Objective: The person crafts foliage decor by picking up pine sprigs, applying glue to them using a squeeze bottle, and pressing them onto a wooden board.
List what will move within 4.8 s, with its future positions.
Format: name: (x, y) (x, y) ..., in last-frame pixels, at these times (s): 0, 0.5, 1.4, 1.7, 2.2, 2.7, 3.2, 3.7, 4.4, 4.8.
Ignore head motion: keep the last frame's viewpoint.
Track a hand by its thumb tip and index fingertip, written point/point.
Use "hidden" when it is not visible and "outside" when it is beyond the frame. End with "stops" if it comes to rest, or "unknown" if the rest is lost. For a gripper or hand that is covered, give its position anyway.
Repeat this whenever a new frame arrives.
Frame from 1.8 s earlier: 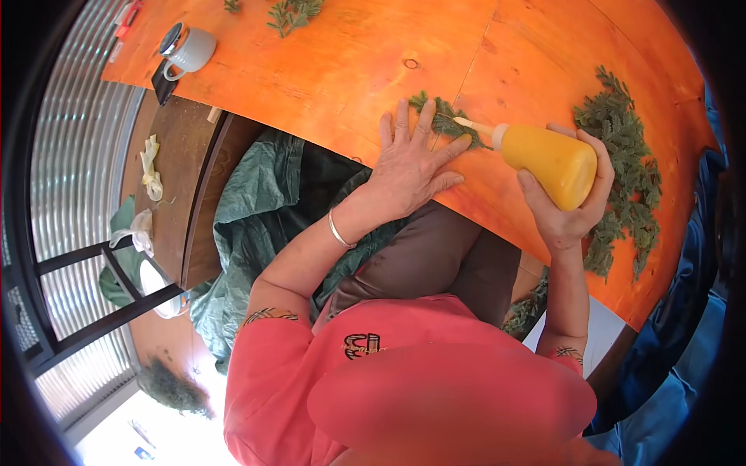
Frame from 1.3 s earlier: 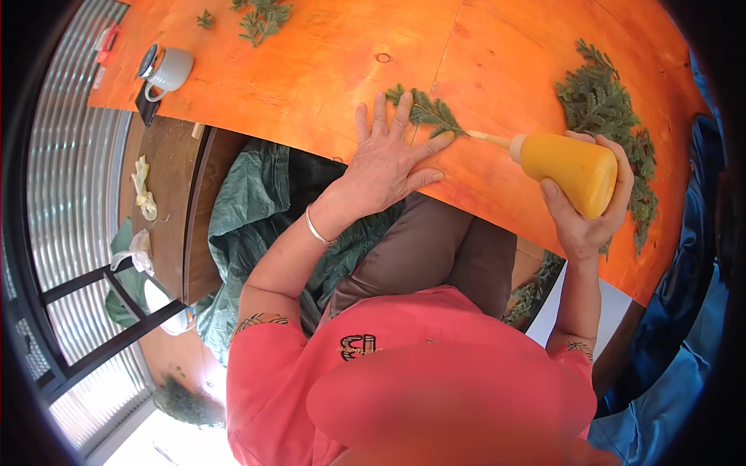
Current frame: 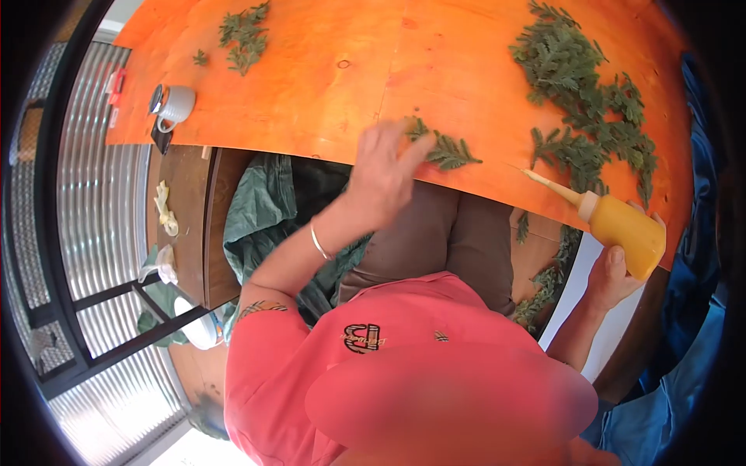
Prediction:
yellow glue squeeze bottle: (621, 231) (538, 182) (540, 202) (518, 190) (565, 206) (625, 273) (627, 283) (609, 251) (603, 228) (586, 189)
green pine sprig: (443, 148) (437, 139) (436, 139) (436, 139) (440, 140) (364, 185) hidden hidden hidden hidden
green pine sprig: (548, 147) (548, 147) (548, 147) (548, 147) (548, 147) (548, 147) (473, 110) (430, 98) (443, 117) (436, 121)
left hand: (413, 161)/(427, 139) (439, 194)/(445, 159) unknown
right hand: (618, 247)/(653, 211) (509, 200)/(577, 151) (505, 218)/(582, 169) (489, 206)/(550, 160) (539, 221)/(600, 179) (609, 281)/(656, 261) (612, 294)/(655, 274) (592, 268)/(643, 238) (584, 243)/(640, 212) (564, 203)/(626, 166)

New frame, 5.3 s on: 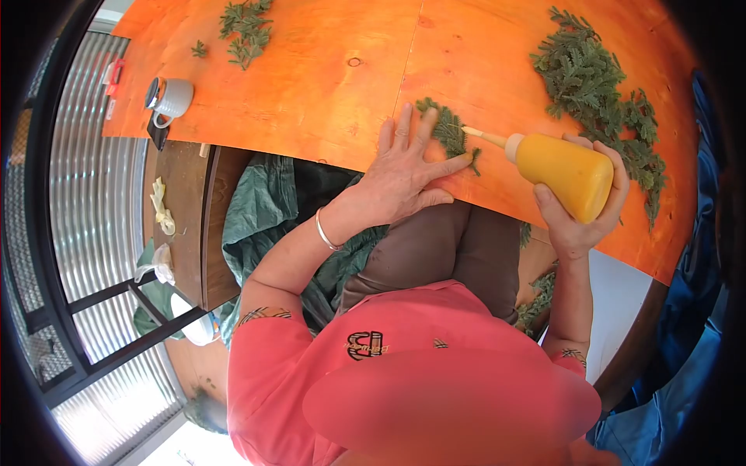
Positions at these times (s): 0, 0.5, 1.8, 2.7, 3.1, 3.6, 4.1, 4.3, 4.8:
yellow glue squeeze bottle: (562, 171) (554, 176) (628, 333) (617, 283) (605, 234) (604, 220) (553, 134) (534, 117) (560, 141)
green pine sprig: hidden hidden (596, 191) (451, 142) (445, 114) (440, 108) stops
left hand: (448, 196)/(467, 157) (441, 201)/(469, 164) (553, 194)/(569, 177) (450, 160)/(440, 122) (449, 168)/(438, 114) (448, 158)/(457, 122) (455, 171)/(460, 126) stops
right hand: (535, 184)/(600, 142) (525, 187)/(586, 145) (613, 344)/(657, 325) (603, 299)/(650, 269) (580, 253)/(648, 213) (577, 238)/(646, 201) (525, 146)/(588, 96) (511, 130)/(563, 80) (534, 152)/(590, 106)

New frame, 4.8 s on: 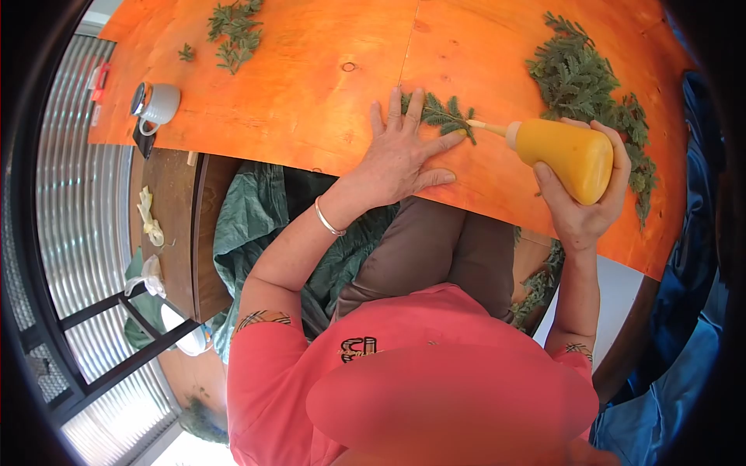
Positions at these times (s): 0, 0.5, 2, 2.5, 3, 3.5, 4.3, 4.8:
yellow glue squeeze bottle: (563, 154) (599, 213) (603, 234) (545, 172) (547, 184) (534, 201) (481, 243) (500, 223)
green pine sprig: (441, 114) (424, 132) hidden hidden hidden hidden hidden hidden
left hand: (452, 178)/(459, 134) (407, 162)/(426, 148) (442, 202)/(447, 154) (435, 206)/(448, 152) (437, 206)/(435, 146) stops
right hand: (537, 164)/(593, 120) (578, 220)/(637, 193) (584, 240)/(642, 212) (515, 182)/(582, 140) (514, 193)/(584, 151) (500, 208)/(578, 175) (456, 246)/(514, 228) (479, 223)/(531, 207)

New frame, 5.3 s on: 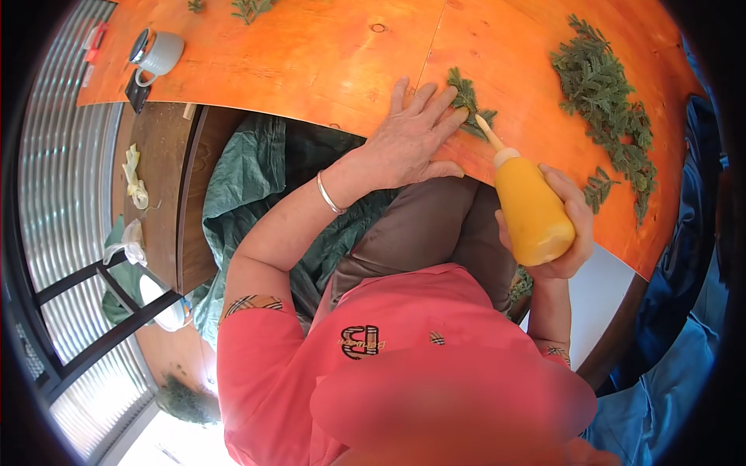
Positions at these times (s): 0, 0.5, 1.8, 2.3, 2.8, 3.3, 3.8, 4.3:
yellow glue squeeze bottle: (532, 210) (562, 218) (646, 338) (638, 329) (634, 292) (633, 260) (642, 232) (638, 218)
green pine sprig: (598, 189) (598, 189) (598, 189) (588, 178) (510, 115) (506, 127) (512, 117) (512, 112)
left hand: (460, 172)/(462, 111) (461, 162)/(464, 113) (594, 205)/(615, 207) (573, 191)/(588, 181) (483, 141)/(511, 117) (508, 173)/(522, 141) (522, 175)/(529, 131) (521, 164)/(528, 129)
right hand: (500, 210)/(573, 200) (524, 221)/(603, 200) (646, 353)/(658, 338) (636, 338)/(650, 332) (632, 304)/(653, 291) (627, 269)/(655, 254) (636, 241)/(666, 225) (631, 227)/(664, 209)

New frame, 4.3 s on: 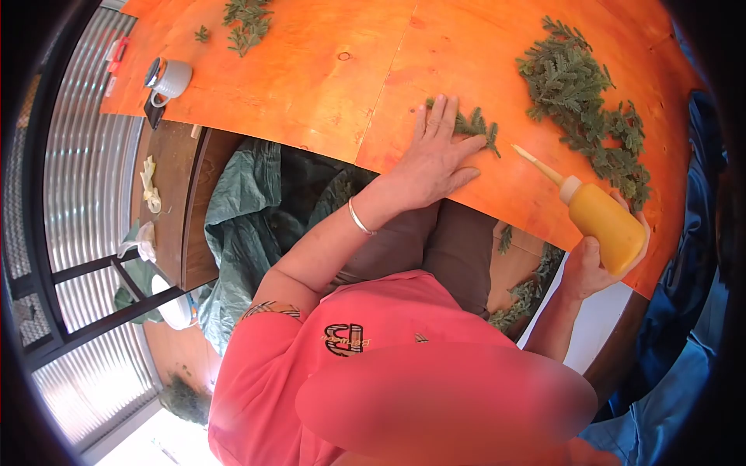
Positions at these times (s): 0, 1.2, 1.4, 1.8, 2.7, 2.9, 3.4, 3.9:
yellow glue squeeze bottle: (604, 224) (569, 175) (556, 167) (578, 179) (622, 256) (664, 264) (647, 170) (665, 243)
green pine sprig: (467, 123) (471, 127) (472, 129) (474, 128) (415, 159) hidden hidden hidden
left hand: (476, 175)/(482, 139) (470, 185)/(486, 144) (470, 186)/(486, 144) (467, 187)/(486, 146) (413, 187)/(420, 175) (299, 201)/(301, 175) (595, 186)/(614, 168) (564, 152)/(567, 149)
right hand: (589, 233)/(642, 212) (541, 184)/(607, 148) (529, 177)/(592, 138) (555, 187)/(612, 149) (620, 261)/(650, 246) (673, 278)/(673, 253) (660, 179)/(650, 160) (674, 256)/(670, 230)

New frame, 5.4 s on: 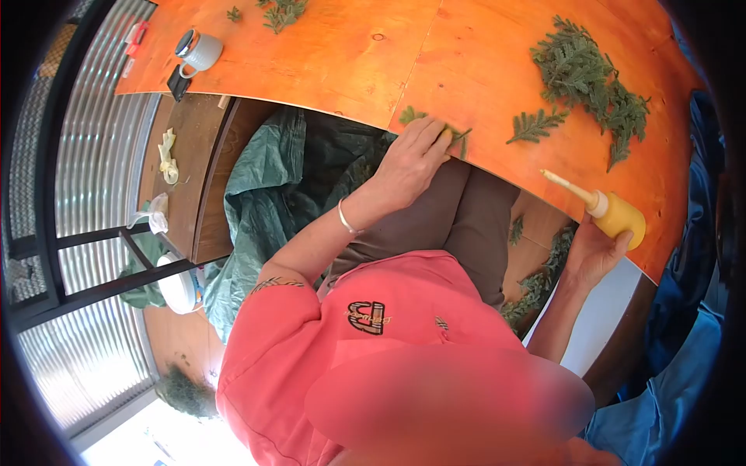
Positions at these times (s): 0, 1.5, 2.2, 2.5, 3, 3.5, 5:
yellow glue squeeze bottle: (617, 218) (546, 140) (583, 196) (624, 255) (632, 275) (624, 230) (569, 165)
green pine sprig: (435, 128) (446, 130) (449, 136) hidden hidden hidden hidden
green pine sprig: (536, 125) (536, 125) (536, 125) (536, 125) (496, 124) (476, 117) (475, 108)
left hand: (444, 161)/(454, 134) (448, 187)/(467, 147) (439, 186)/(452, 153) (348, 173)/(354, 159) (484, 166)/(496, 147) (482, 146)/(487, 131) (462, 164)/(484, 127)
right hand: (631, 233)/(626, 201) (525, 150)/(572, 109) (561, 203)/(618, 172) (615, 261)/(653, 246) (626, 281)/(656, 270) (618, 234)/(653, 219) (543, 171)/(600, 145)

